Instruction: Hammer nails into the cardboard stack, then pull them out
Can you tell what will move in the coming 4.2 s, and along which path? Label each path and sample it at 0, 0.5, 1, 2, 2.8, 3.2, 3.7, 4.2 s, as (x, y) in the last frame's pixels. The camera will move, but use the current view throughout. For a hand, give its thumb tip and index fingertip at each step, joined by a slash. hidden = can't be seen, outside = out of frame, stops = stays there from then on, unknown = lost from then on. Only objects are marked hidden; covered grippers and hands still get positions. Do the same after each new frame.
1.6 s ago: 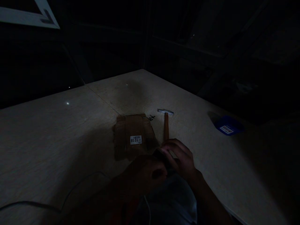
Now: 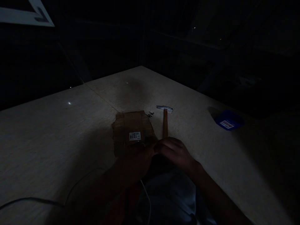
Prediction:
left hand: (151, 153)/(154, 153) (149, 152)/(150, 153) (159, 163)/(158, 166) (162, 154)/(164, 153) (160, 154)/(163, 160) (158, 152)/(161, 154) (165, 152)/(163, 154) (175, 170)/(179, 172)
right hand: (158, 151)/(156, 153) (162, 152)/(155, 152) (169, 146)/(163, 146) (173, 155)/(171, 155) (172, 152)/(165, 155) (170, 153)/(164, 154) (172, 150)/(169, 152) (169, 169)/(173, 166)

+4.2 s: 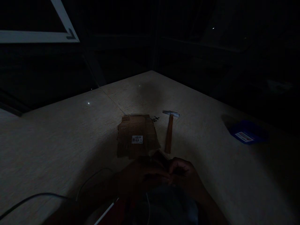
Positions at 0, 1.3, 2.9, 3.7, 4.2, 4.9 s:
brown cardboard stack with white label: (137, 136) (137, 136) (131, 136) (177, 152) (221, 166) (235, 175)
left hand: (168, 181)/(174, 184) (158, 198)/(163, 193) unknown
right hand: (164, 179)/(170, 176) (175, 182)/(178, 181) (144, 134)/(149, 128) (200, 157)/(203, 148) (254, 181)/(255, 172) (264, 184)/(257, 175)

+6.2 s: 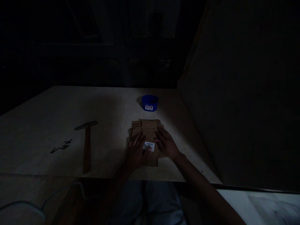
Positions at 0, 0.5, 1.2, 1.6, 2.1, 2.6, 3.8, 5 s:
hammer with wooden handle: (87, 144) (87, 144) (87, 144) (87, 144) (87, 144) (87, 145) (160, 147) (170, 149)
left hand: (149, 148)/(147, 136) (149, 149)/(147, 139) (149, 148)/(146, 137) (142, 144)/(142, 137) (74, 156)/(69, 152) (93, 151)/(87, 154) (160, 177)/(158, 166) (54, 155)/(59, 153)
right hand: (156, 140)/(154, 132) (155, 141)/(154, 130) (154, 144)/(153, 131) (161, 139)/(159, 130) (169, 136)/(169, 136) (167, 137)/(170, 137) (154, 151)/(153, 140) (164, 152)/(160, 145)

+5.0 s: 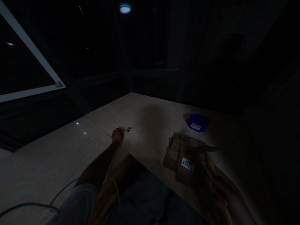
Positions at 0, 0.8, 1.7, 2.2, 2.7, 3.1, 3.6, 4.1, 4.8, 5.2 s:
hammer with wooden handle: (214, 174) (221, 184) (210, 181) (208, 181) (208, 182) (208, 182) (208, 182) (210, 182) (207, 181) (206, 182)
small dark nail: hidden (140, 126) (194, 145) (195, 149) (192, 144) (193, 149) (194, 150) (193, 146) (188, 142) (194, 148)
left hand: (123, 131)/(124, 132) (139, 126)/(140, 125) (192, 145)/(193, 146) (195, 149)/(197, 150) (193, 143)/(192, 144) (194, 150)/(195, 150) (195, 150)/(198, 150) (192, 145)/(191, 144) (186, 140)/(185, 139) (192, 148)/(195, 149)
right hand: (207, 170)/(202, 165) (212, 169)/(206, 163) (205, 163)/(204, 163) (198, 164)/(200, 161) (200, 164)/(200, 162) (200, 164)/(200, 162) (201, 164)/(200, 163) (206, 165)/(207, 166) (202, 165)/(203, 165) (202, 166)/(203, 166)

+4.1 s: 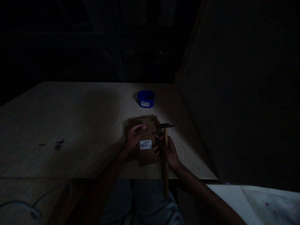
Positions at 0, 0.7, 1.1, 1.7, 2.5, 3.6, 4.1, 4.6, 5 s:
left hand: (145, 127)/(145, 126) (138, 125)/(138, 123) (147, 130)/(149, 129) (140, 125)/(141, 122) (147, 132)/(151, 130) (148, 134)/(148, 126) (147, 135)/(147, 128) (147, 134)/(147, 126) (144, 136)/(146, 124)
right hand: (160, 141)/(161, 139) (157, 142)/(159, 141) (157, 143)/(159, 141) (156, 145)/(156, 143) (156, 144)/(157, 143) (154, 140)/(153, 142) (157, 140)/(154, 138) (158, 140)/(155, 139) (160, 139)/(159, 138)

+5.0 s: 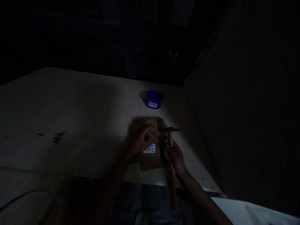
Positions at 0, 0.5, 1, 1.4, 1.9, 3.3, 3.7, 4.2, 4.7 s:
small dark nail: hidden hidden hidden hidden (47, 143) (155, 133) stops
left hand: (149, 138)/(153, 125) (96, 144)/(94, 137) (55, 147)/(58, 144) (54, 146)/(59, 142) (50, 142)/(50, 145) (152, 133)/(154, 133) stops
right hand: (168, 144)/(165, 142) (169, 148)/(166, 146) (167, 151)/(166, 146) (166, 152)/(164, 147) (166, 152)/(164, 147) (163, 149)/(163, 146) stops

